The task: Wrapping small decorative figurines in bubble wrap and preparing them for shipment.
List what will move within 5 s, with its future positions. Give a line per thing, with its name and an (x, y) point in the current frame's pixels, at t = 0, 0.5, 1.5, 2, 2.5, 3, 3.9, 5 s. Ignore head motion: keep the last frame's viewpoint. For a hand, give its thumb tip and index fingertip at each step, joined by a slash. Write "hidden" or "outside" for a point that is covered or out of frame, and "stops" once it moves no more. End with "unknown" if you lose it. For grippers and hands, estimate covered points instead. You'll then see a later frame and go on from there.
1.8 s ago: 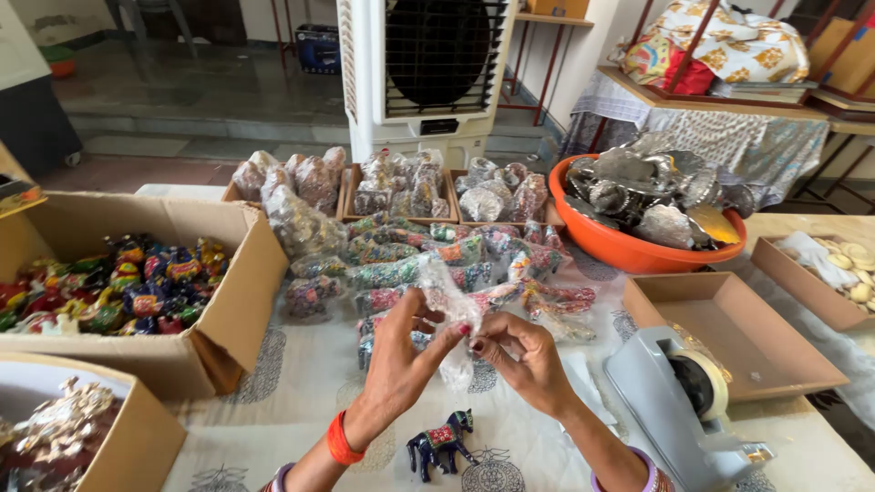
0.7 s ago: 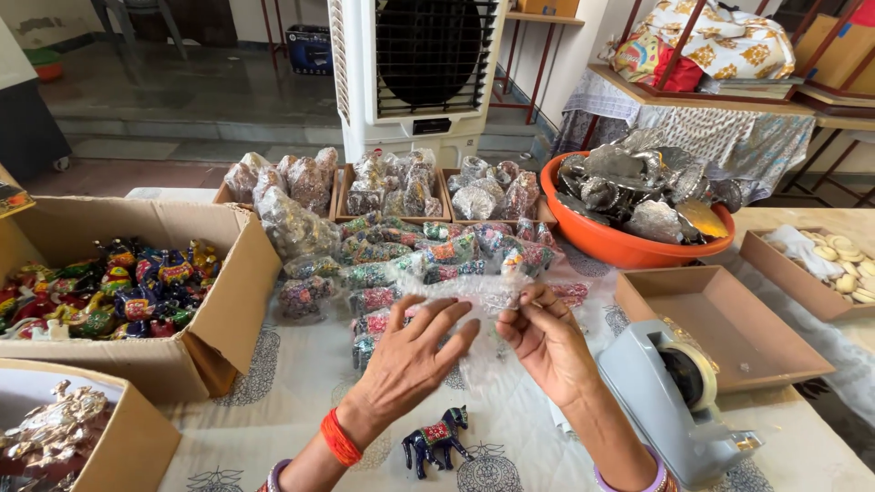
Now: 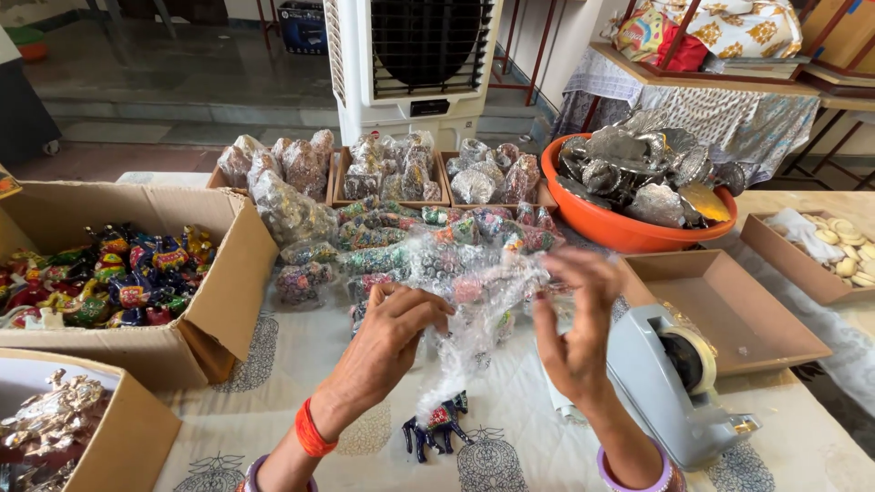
crumpled clear plastic wrap: (476, 314) (438, 338) (437, 343) (436, 356) (433, 362) (457, 357) (445, 341) (437, 371)
left hand: (411, 330)/(439, 327) (403, 317)/(413, 308) (408, 298)/(418, 290) (398, 297)/(406, 298) (405, 336)/(423, 308) (411, 334)/(425, 311) (429, 329)/(435, 316) (429, 362)/(435, 302)
right hand: (543, 297)/(549, 256) (482, 348)/(477, 319) (490, 315)/(488, 294) (493, 304)/(486, 294) (483, 321)/(499, 297) (506, 298)/(502, 280) (503, 305)/(503, 288) (482, 321)/(489, 315)

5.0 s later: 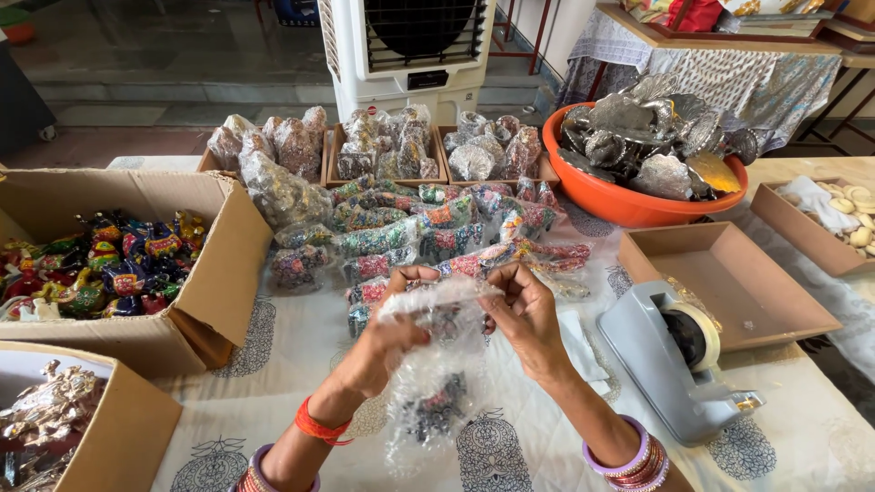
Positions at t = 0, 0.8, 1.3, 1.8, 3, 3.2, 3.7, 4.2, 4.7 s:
crumpled clear plastic wrap: (435, 348) (452, 347) (445, 334) (449, 327) (453, 333) (452, 335) (461, 350) (434, 308) (431, 330)
left hand: (426, 339)/(431, 279) (427, 322)/(411, 290) (437, 312)/(427, 297) (430, 328)/(436, 303) (465, 342)/(445, 293) (466, 355)/(459, 338) (456, 356)/(465, 351) (407, 294)/(411, 272) (380, 298)/(410, 277)
right hand: (481, 296)/(488, 290) (494, 299)/(506, 282) (493, 307)/(485, 295) (499, 292)/(495, 286) (486, 317)/(475, 299) (493, 310)/(484, 301) (512, 289)/(477, 280) (480, 306)/(474, 308) (479, 320)/(469, 320)

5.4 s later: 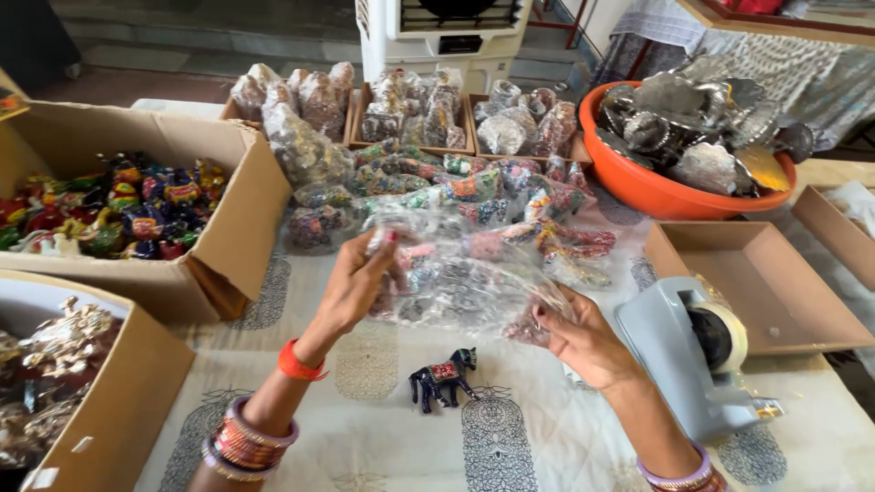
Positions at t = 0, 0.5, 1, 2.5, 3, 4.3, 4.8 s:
crumpled clear plastic wrap: (465, 280) (398, 358) (412, 360) (406, 370) (393, 372) (706, 301) (706, 301)
left hand: (390, 237)/(412, 244) (312, 318)/(344, 316) (312, 336)/(335, 336) (318, 332)/(342, 347) (323, 324)/(346, 333) outside outside
right hand: (540, 316)/(529, 288) (480, 352)/(471, 316) (465, 372)/(464, 336) (424, 429)/(432, 384) (399, 373)/(371, 346) outside outside

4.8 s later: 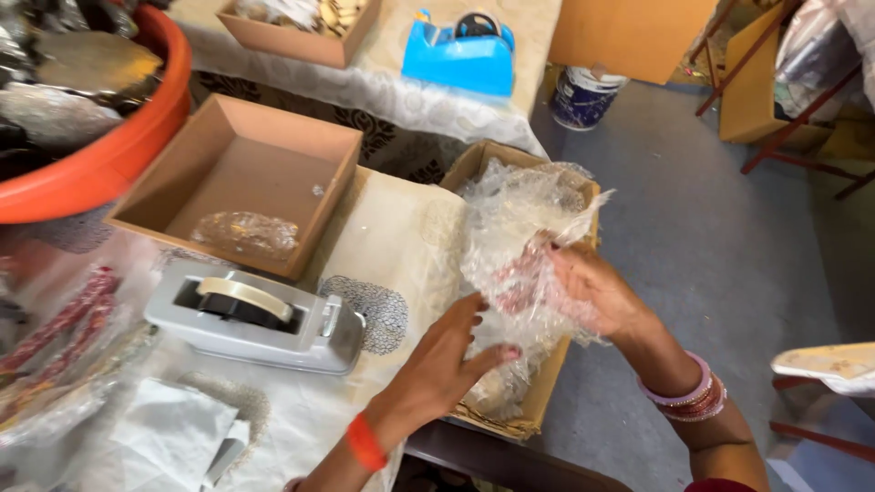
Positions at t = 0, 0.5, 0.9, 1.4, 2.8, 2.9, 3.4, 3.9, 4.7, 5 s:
clear bubble wrap sheet: (530, 267) (254, 391) outside outside outside outside outside outside outside outside
left hand: (514, 350)/(483, 299) (217, 421)/(211, 431) outside outside outside outside outside outside outside outside
right hand: (549, 237)/(535, 237) (292, 375)/(254, 307) (98, 452)/(95, 449) outside outside outside outside outside outside outside

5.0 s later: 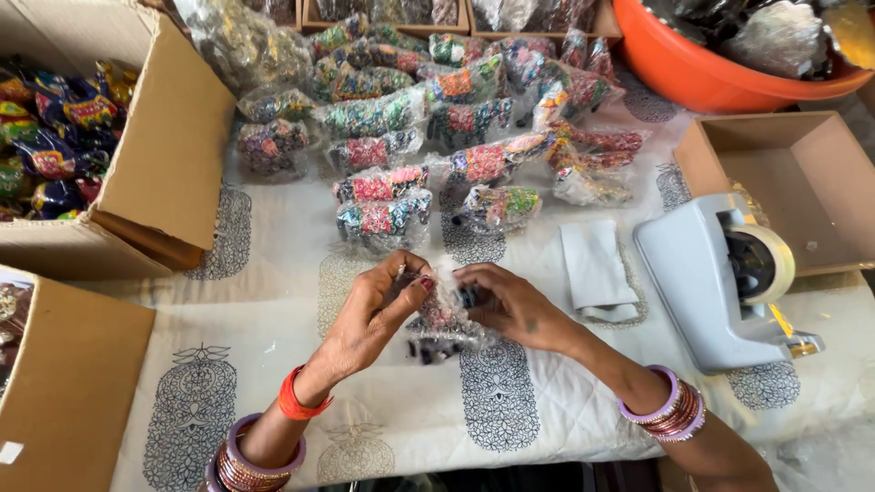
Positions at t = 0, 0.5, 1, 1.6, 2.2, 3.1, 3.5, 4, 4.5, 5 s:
clear bubble wrap sheet: (440, 312) (484, 289) (494, 305) (506, 311) (503, 278) (479, 260) (474, 323) (479, 327) (474, 327) (483, 332)
dark blue painted horse figurine: (443, 320) (497, 280) (501, 296) (543, 323) (543, 323) (543, 323) (543, 323) (543, 323) (543, 323) (488, 339)
left hand: (425, 285)/(427, 283) (487, 277)/(495, 273) (513, 278)/(516, 279) (484, 239)/(485, 214) (478, 291)/(474, 278) (446, 297)/(456, 278) (457, 327)/(476, 310) (453, 309)/(460, 301) (434, 326)/(418, 321) (421, 334)/(431, 317)
right hand: (465, 317)/(452, 281) (503, 295)/(502, 267) (516, 329)/(502, 269) (548, 304)/(537, 296) (547, 307)/(552, 297) (552, 247)/(528, 267) (492, 297)/(486, 266) (509, 353)/(507, 292) (512, 307)/(502, 282) (500, 321)/(482, 278)

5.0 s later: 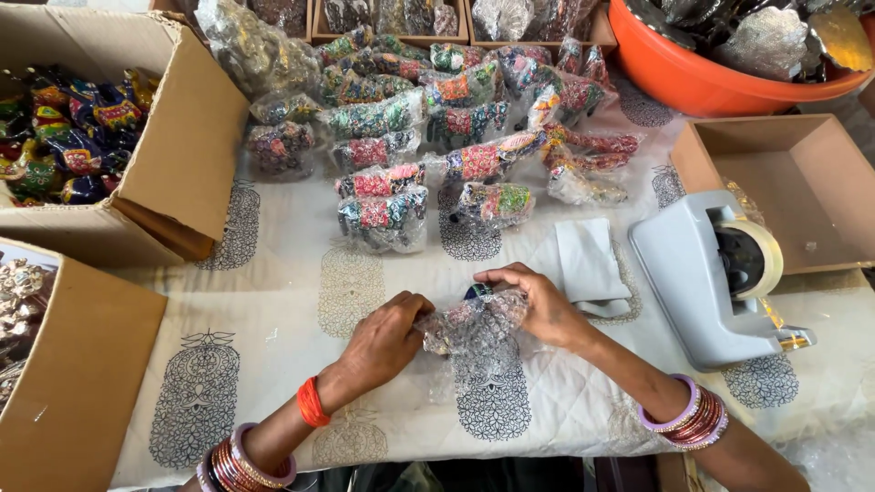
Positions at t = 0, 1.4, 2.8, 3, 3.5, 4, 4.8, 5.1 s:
clear bubble wrap sheet: (474, 328) (483, 270) (487, 281) (484, 284) stops
dark blue painted horse figurine: (462, 314) (480, 262) (457, 282) (453, 285) (462, 279) (469, 275) (471, 281) (472, 285)
left hand: (414, 329)/(425, 313) (469, 291)/(477, 269) (462, 289)/(453, 250) (457, 291)/(454, 265) (460, 310)/(469, 259) (446, 278)/(451, 262) (446, 276)/(452, 260) (458, 292)/(458, 262)
right hand: (491, 319)/(474, 276) (512, 259)/(502, 251) (520, 275)/(525, 274) (526, 288)/(532, 282) (517, 302)/(512, 289) (482, 335)/(473, 314) (500, 297)/(497, 286) (502, 287)/(500, 272)

